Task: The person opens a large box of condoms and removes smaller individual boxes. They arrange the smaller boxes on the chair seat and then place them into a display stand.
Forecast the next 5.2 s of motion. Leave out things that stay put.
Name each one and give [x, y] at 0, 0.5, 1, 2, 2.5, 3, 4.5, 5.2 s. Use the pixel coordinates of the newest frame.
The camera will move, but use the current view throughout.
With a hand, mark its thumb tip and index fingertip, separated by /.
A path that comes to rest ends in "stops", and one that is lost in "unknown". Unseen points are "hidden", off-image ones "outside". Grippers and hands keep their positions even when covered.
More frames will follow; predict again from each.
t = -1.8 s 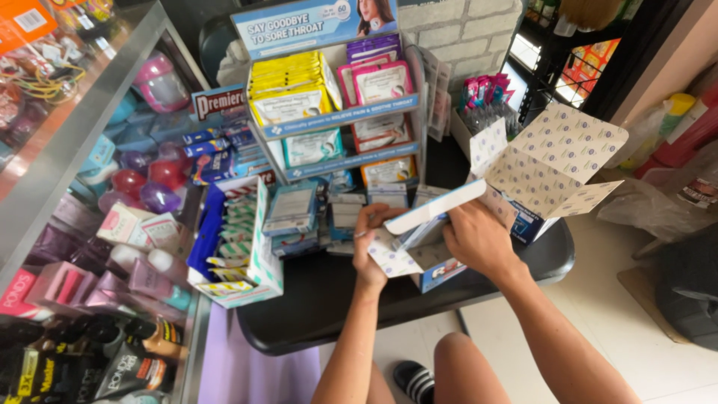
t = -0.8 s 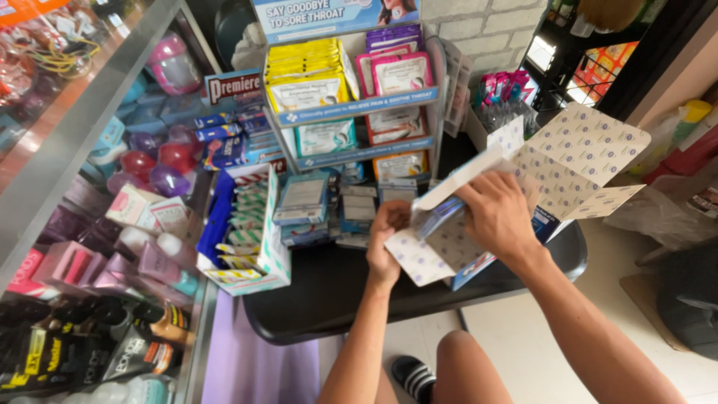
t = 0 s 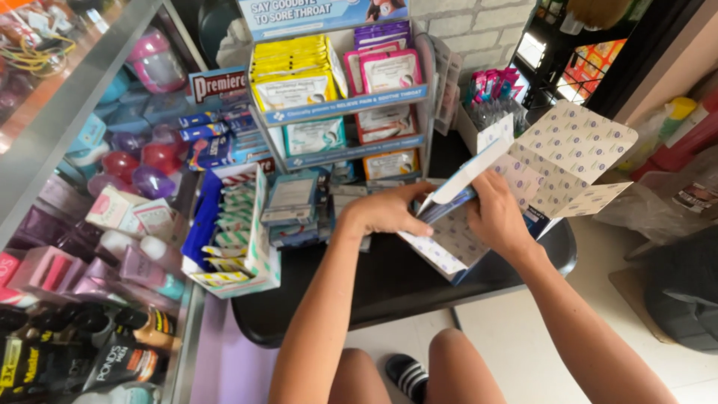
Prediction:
white and light blue Robust carton: [462, 230] [457, 231] [457, 228] [451, 234] [447, 250] [451, 255] [462, 233] [409, 270]
dark blue Robust carton: [544, 189] [544, 189] [544, 189] [544, 189] [544, 189] [544, 189] [570, 165] [420, 135]
bunch of blue Robust packets: [449, 205] [445, 203] [448, 206] [444, 214] [444, 223] [446, 230] [462, 218] [462, 218]
left hand: [431, 236]/[444, 198] [425, 233]/[439, 202] [426, 230]/[436, 205] [427, 220]/[435, 198] [427, 228]/[435, 208] [426, 223]/[431, 207] [403, 198]/[404, 205] [303, 231]/[266, 206]
right hand: [475, 205]/[463, 182] [474, 199]/[457, 183] [463, 204]/[449, 193] [457, 208]/[453, 195] [454, 223]/[453, 211] [450, 244]/[452, 222] [551, 212]/[634, 186] [415, 212]/[490, 128]

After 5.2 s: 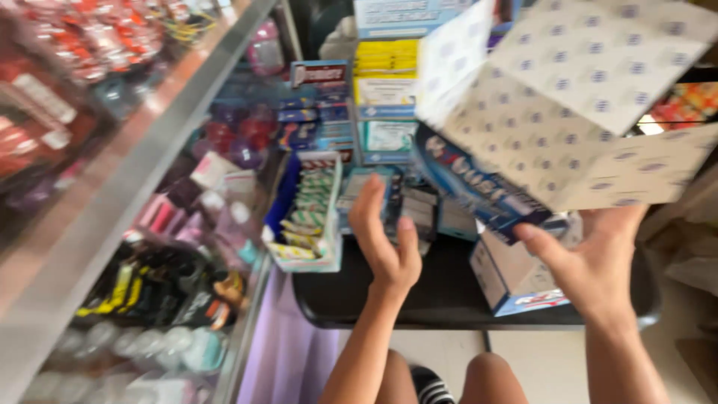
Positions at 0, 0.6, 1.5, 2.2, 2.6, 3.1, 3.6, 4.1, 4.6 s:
white and light blue Robust carton: [518, 275] [518, 275] [562, 248] [602, 253] [596, 251] [601, 251] [602, 258] [596, 253] [595, 257]
dark blue Robust carton: [533, 151] [342, 157] [272, 160] stops
bunch of blue Robust packets: [555, 244] [555, 244] [566, 230] [602, 227] stops
left hand: [407, 217]/[380, 186] [322, 219]/[273, 183] [547, 229]/[547, 207] [580, 221]/[588, 207] [537, 231]/[551, 213] [544, 221]/[557, 198] [545, 225]/[556, 208] [546, 223]/[553, 205] [538, 224]/[548, 206]
right hand: [525, 224]/[632, 159] [311, 230]/[356, 184] [585, 259]/[633, 239] [644, 279]/[649, 256] [657, 293]/[651, 269] [673, 278]/[649, 269] [676, 272]/[651, 265] [668, 275]/[648, 265] [657, 284]/[645, 271]

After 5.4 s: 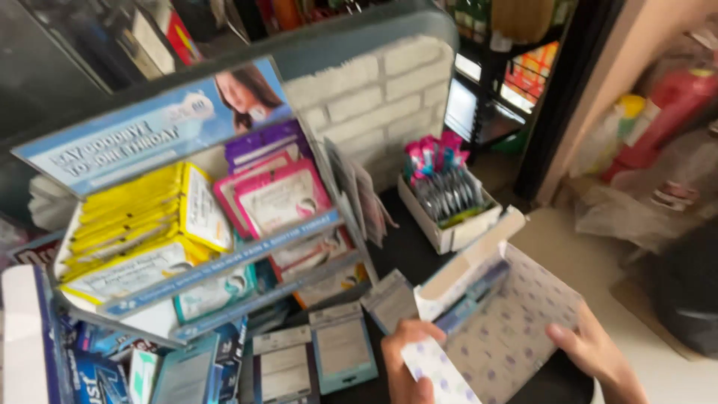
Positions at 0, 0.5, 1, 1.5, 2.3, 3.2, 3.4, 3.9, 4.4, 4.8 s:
white and light blue Robust carton: [499, 331] [505, 319] [527, 342] [530, 388] stops
bunch of blue Robust packets: [473, 297] [484, 295] [512, 322] outside stops
teal Robust packet: [390, 302] [390, 302] [390, 302] hidden hidden [381, 305] [377, 313] [399, 273] [402, 258] [400, 267]
teal Robust packet: [342, 347] [342, 347] [342, 347] [342, 347] [342, 347] [342, 347] [342, 347] [367, 349] [343, 307] [346, 319]
left hand: [427, 375]/[423, 326] [434, 373]/[430, 318] [444, 381]/[449, 328] [449, 375]/[450, 346] [384, 377]/[387, 351] [334, 370]/[334, 346] [325, 366]/[326, 342] outside/[360, 345] [325, 350]/[315, 324] outside/[326, 325]
right hand: [557, 319]/[542, 271] [564, 305]/[551, 272] [620, 296]/[570, 261] outside/[717, 393] outside [397, 334]/[398, 303] [393, 375]/[380, 309] [414, 326]/[412, 275] [418, 311]/[421, 263] [418, 310]/[411, 267]

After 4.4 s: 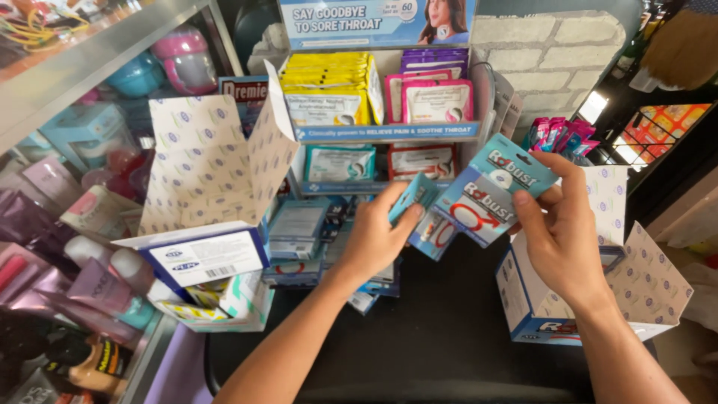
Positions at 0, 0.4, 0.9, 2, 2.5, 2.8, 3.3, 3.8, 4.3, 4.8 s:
teal Robust packet: [494, 191] [487, 200] [480, 204] [494, 191] [495, 190] [494, 186] [481, 175] [482, 192] [458, 201] [451, 201]
teal Robust packet: [424, 215] [431, 216] [415, 218] [422, 230] [427, 235] [436, 235] [424, 224] [421, 216] stops
left hand: [421, 210]/[419, 192] [419, 229]/[435, 185] [377, 198]/[432, 187] [386, 197]/[444, 198] [391, 201]/[449, 203] [400, 203]/[457, 209] [390, 195]/[446, 203] [389, 190]/[435, 197] [385, 186]/[430, 189] [388, 186]/[435, 187]
right hand: [516, 194]/[533, 159] [514, 198]/[520, 166] [512, 204]/[518, 170] [531, 195]/[548, 159] [531, 194]/[548, 159] [530, 196]/[549, 161] [519, 191]/[530, 173] [512, 199]/[516, 187] [497, 212]/[508, 198] [494, 219]/[501, 201]

